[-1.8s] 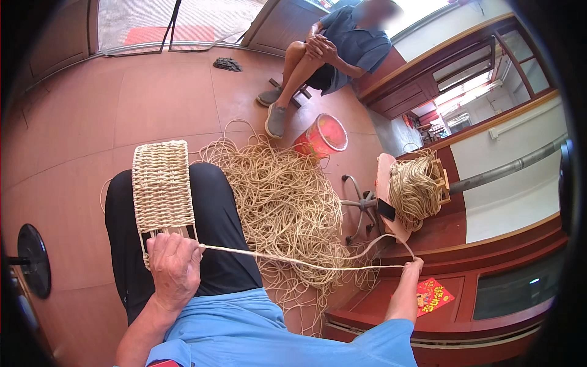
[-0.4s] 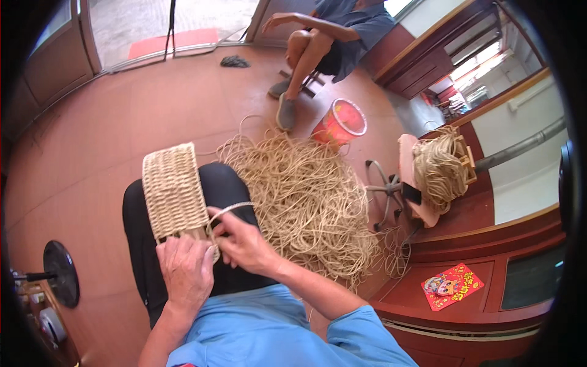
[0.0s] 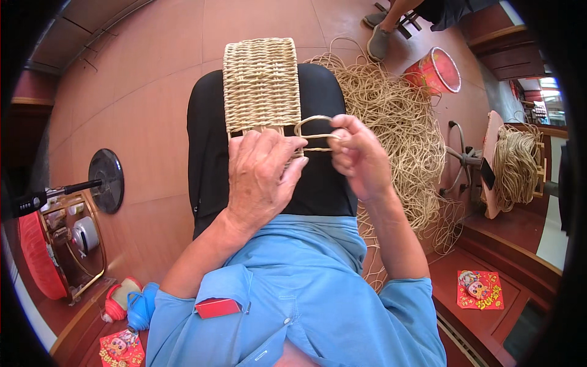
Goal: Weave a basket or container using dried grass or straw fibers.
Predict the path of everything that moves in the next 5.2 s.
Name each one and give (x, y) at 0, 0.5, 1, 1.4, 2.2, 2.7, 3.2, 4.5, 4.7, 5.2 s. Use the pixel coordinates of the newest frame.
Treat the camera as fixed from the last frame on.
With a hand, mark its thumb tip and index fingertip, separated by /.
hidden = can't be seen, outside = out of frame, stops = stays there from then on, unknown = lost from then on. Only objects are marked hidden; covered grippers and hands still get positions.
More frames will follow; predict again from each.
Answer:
straw weaving cord: (316, 118) (390, 153) (328, 158) (321, 142) (325, 133) (314, 135) (226, 107) (319, 139) (314, 137) (214, 145)
left hand: (301, 158)/(302, 147) (308, 151)/(300, 150) (286, 149)/(277, 150) (287, 146)/(273, 149) (287, 141)/(289, 102) (273, 147)/(272, 104) (197, 104)/(203, 99) (239, 142)/(233, 112) (227, 145)/(221, 110) (189, 150)/(188, 130)
right hand: (345, 137)/(336, 121) (486, 171)/(487, 172) (446, 165)/(452, 150) (317, 164)/(310, 147) (301, 161)/(290, 146) (305, 159)/(292, 142) (267, 180)/(261, 149) (255, 184)/(258, 150) (259, 182)/(261, 150) (248, 167)/(251, 155)

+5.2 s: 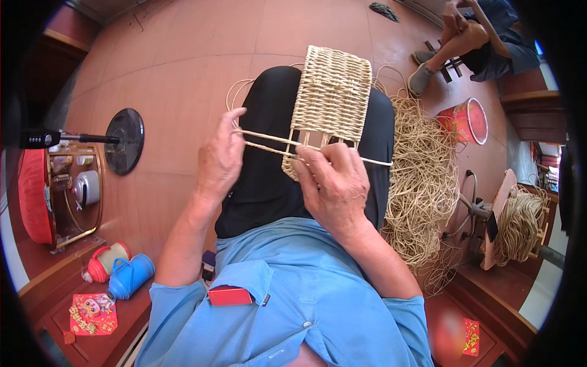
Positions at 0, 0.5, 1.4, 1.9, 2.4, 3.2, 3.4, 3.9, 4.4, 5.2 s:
straw weaving cord: (261, 137) (184, 139) (195, 139) (212, 128) (217, 122) (400, 168) (414, 193) (350, 102) (346, 106) (344, 109)
left hand: (235, 134)/(239, 114) (116, 129)/(115, 121) (240, 161)/(246, 152) (274, 155)/(281, 155) (277, 153)/(287, 157) (277, 158)/(276, 159) (284, 156)/(284, 156) (283, 146)/(286, 147) (286, 147)/(300, 150) (296, 151)/(293, 146)
right hand: (298, 167)/(304, 157) (281, 153)/(292, 163) (286, 154)/(295, 162) (290, 158)/(296, 152) (298, 169)/(300, 162) (472, 166)/(466, 163) (513, 211)/(506, 210) (469, 161)/(471, 150) (310, 159)/(307, 151) (329, 174)/(345, 175)

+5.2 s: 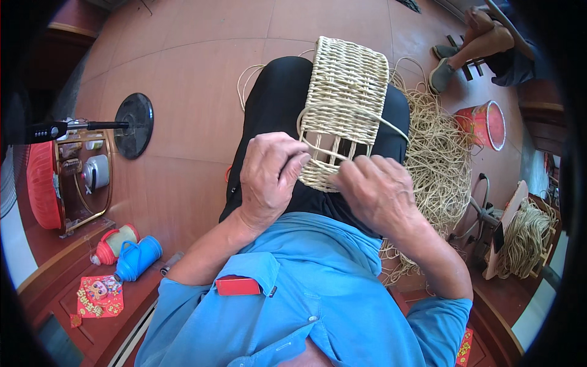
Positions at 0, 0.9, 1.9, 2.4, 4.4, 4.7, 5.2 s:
straw weaving cord: (358, 108) (351, 92) (351, 151) (374, 109) (421, 197) (387, 163) (390, 131)
left hand: (304, 151)/(300, 145) (322, 165)/(322, 159) (331, 178)/(344, 165) (340, 190)/(355, 159) (364, 171)/(362, 167) (353, 160)/(351, 160) (352, 167)/(353, 162)
right hand: (336, 177)/(353, 179) (349, 168)/(353, 124) (377, 169)/(380, 157) (393, 116)/(401, 112) (493, 244)/(493, 238) (424, 204)/(420, 188) (366, 162)/(370, 122)

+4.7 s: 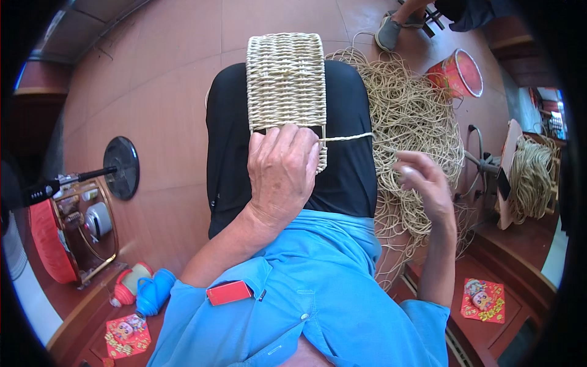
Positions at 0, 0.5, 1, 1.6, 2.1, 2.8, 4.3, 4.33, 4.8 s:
woven straw basket: (286, 92) (285, 89) (286, 89) (286, 91) (285, 91) (287, 91) (299, 99) (302, 100) (288, 94)
straw weaving cord: (350, 138) (348, 106) (348, 113) (429, 161) (345, 140) (343, 132) (279, 100) (284, 101) (286, 80)
left hand: (315, 145)/(312, 145) (316, 153)/(316, 147) (329, 157)/(328, 145) (331, 148)/(325, 145) (314, 139)/(305, 140) (305, 136)/(306, 120) (274, 59)/(274, 30) (282, 62)/(282, 31) (267, 138)/(251, 108)
right hand: (408, 170)/(402, 154) (331, 144)/(326, 104) (352, 135)/(343, 115) (505, 193)/(502, 190) (336, 170)/(332, 149) (318, 160)/(314, 140) (282, 188)/(287, 140) (282, 187)/(287, 140) (278, 185)/(281, 144)

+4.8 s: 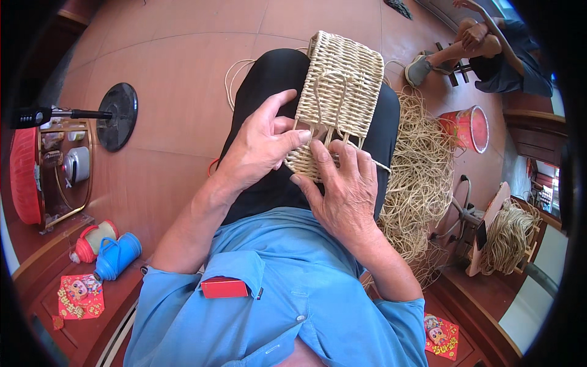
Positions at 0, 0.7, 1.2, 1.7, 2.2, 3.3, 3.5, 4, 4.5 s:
straw weaving cord: (339, 83) (349, 113) (267, 117) (178, 130) (252, 120) (260, 115) (408, 138) (390, 163) (380, 138)
left hand: (306, 130)/(291, 95) (292, 125)/(297, 87) (242, 106)/(249, 84) (96, 115)/(94, 116) (281, 147)/(288, 138) (299, 141)/(295, 132) (289, 128)/(293, 127) (292, 126)/(297, 127) (290, 130)/(304, 130)
right hand: (298, 180)/(315, 140) (297, 178)/(315, 140) (300, 158)/(312, 140) (287, 138)/(297, 147) (293, 138)/(303, 150) (341, 163)/(343, 163) (508, 166)/(497, 160) (476, 155)/(478, 144) (315, 145)/(310, 130)

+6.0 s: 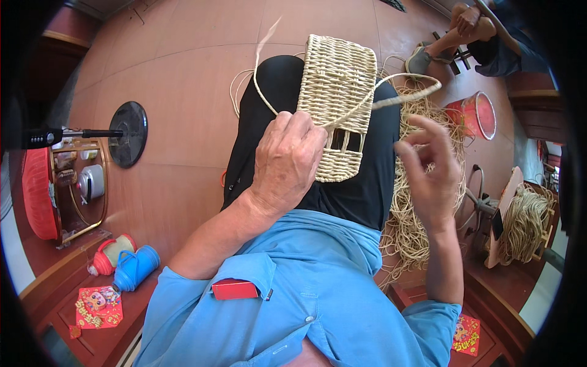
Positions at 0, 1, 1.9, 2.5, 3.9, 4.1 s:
straw weaving cord: (390, 81) (381, 86) (302, 174) (296, 169) (393, 137) (384, 129)
left hand: (320, 140)/(321, 135) (321, 171)/(319, 142) (349, 178)/(350, 147) (344, 178)/(348, 152) (351, 147)/(347, 147) (351, 144)/(349, 142)
right hand: (403, 145)/(412, 117) (338, 149)/(359, 106) (366, 129)/(384, 115) (361, 143)/(374, 109) (438, 172)/(436, 162) (388, 161)/(388, 145)

